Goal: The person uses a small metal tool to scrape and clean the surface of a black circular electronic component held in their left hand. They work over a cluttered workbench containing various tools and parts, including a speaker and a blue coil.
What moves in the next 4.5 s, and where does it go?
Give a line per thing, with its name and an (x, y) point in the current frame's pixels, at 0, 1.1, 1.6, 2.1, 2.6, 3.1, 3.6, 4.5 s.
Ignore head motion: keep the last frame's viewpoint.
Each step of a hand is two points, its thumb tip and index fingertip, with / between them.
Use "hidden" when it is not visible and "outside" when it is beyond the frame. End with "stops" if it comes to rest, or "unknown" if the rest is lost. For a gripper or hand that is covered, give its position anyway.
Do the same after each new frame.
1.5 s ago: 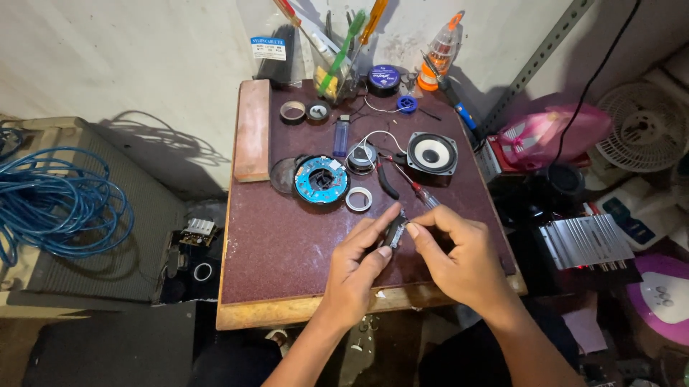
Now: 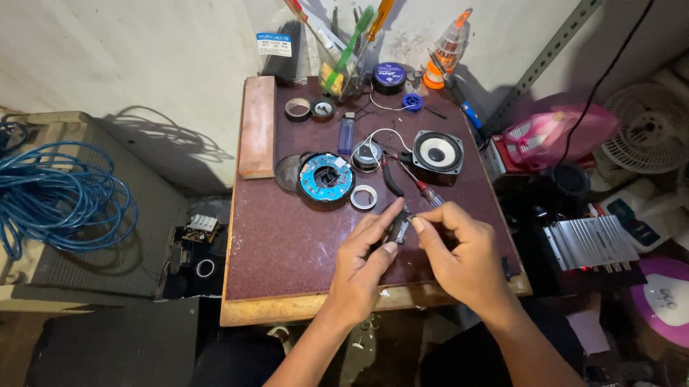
right hand: (418, 223)/(418, 229) (414, 234)/(416, 235) (416, 233)/(416, 232) (416, 227)/(418, 227) (416, 229)/(418, 229) (413, 234)/(414, 232) stops

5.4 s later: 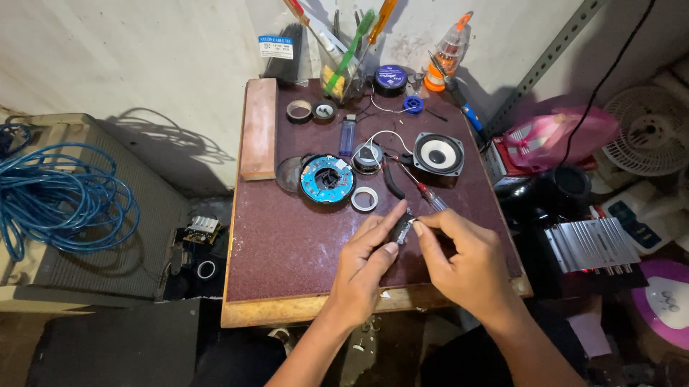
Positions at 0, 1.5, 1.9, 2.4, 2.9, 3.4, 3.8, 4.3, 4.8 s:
black circular component: (402, 230) (400, 229) (400, 229) (401, 228) (398, 225) (402, 226) (402, 225) (401, 225) (394, 217)
small thin metal tool: (412, 221) (409, 224) (407, 230) (408, 230) (402, 237) (411, 223) (408, 231) (410, 227) (417, 223)
right hand: (420, 227)/(422, 229) (418, 232)/(418, 231) (414, 239)/(415, 235) (414, 238)/(416, 236) (408, 243)/(411, 243) (418, 231)/(419, 231) (413, 239)/(414, 240) (416, 235)/(417, 234) (425, 228)/(421, 221)

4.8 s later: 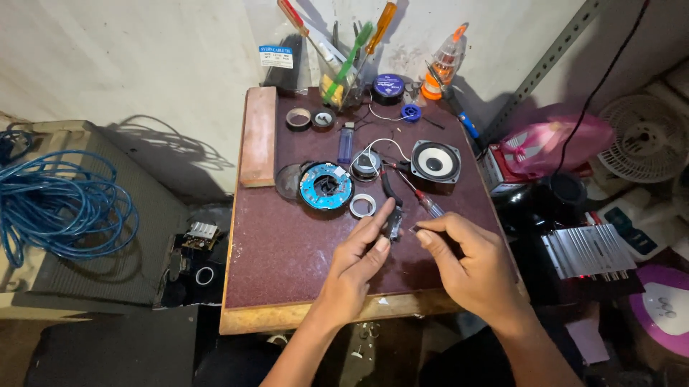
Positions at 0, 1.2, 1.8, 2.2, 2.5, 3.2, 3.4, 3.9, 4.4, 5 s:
black circular component: (392, 224) (382, 232) (388, 236) (387, 241) (386, 240) (387, 238) (388, 240) (384, 251) (380, 259) (382, 248)
small thin metal tool: (415, 230) (409, 240) (426, 241) (407, 255) (392, 265) hidden hidden hidden hidden (406, 230)
left hand: (386, 240)/(392, 200) (375, 232)/(374, 198) (381, 234)/(385, 200) (382, 236)/(389, 206) (379, 235)/(388, 205) (380, 236)/(388, 203) (380, 237)/(390, 204) (405, 261)/(401, 209) (371, 235)/(408, 223) (364, 226)/(400, 221)
right hand: (423, 235)/(419, 227) (417, 240)/(413, 243) (406, 247)/(410, 234) (401, 250)/(395, 247) (397, 265)/(401, 265) (402, 249)/(390, 248) (396, 258)/(392, 264) (409, 238)/(397, 224) (398, 244)/(388, 238) (417, 237)/(407, 232)

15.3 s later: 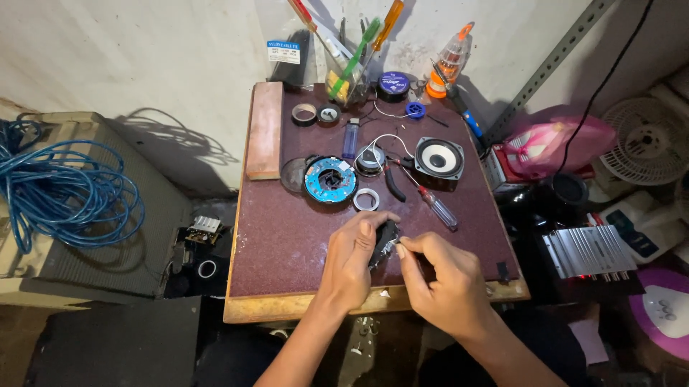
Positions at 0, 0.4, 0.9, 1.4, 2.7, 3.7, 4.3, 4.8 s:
small thin metal tool: (396, 243) (395, 242) (395, 243) (400, 248) (381, 250) (385, 243) stops
left hand: (364, 224)/(401, 222) (366, 223)/(400, 222) (364, 223)/(400, 220) (347, 223)/(391, 205) (352, 225)/(390, 209) stops
right hand: (403, 248)/(405, 248) (402, 251)/(405, 251) (403, 250)/(404, 248) (412, 252)/(411, 248) (396, 260)/(388, 252) (394, 251)/(391, 242) stops

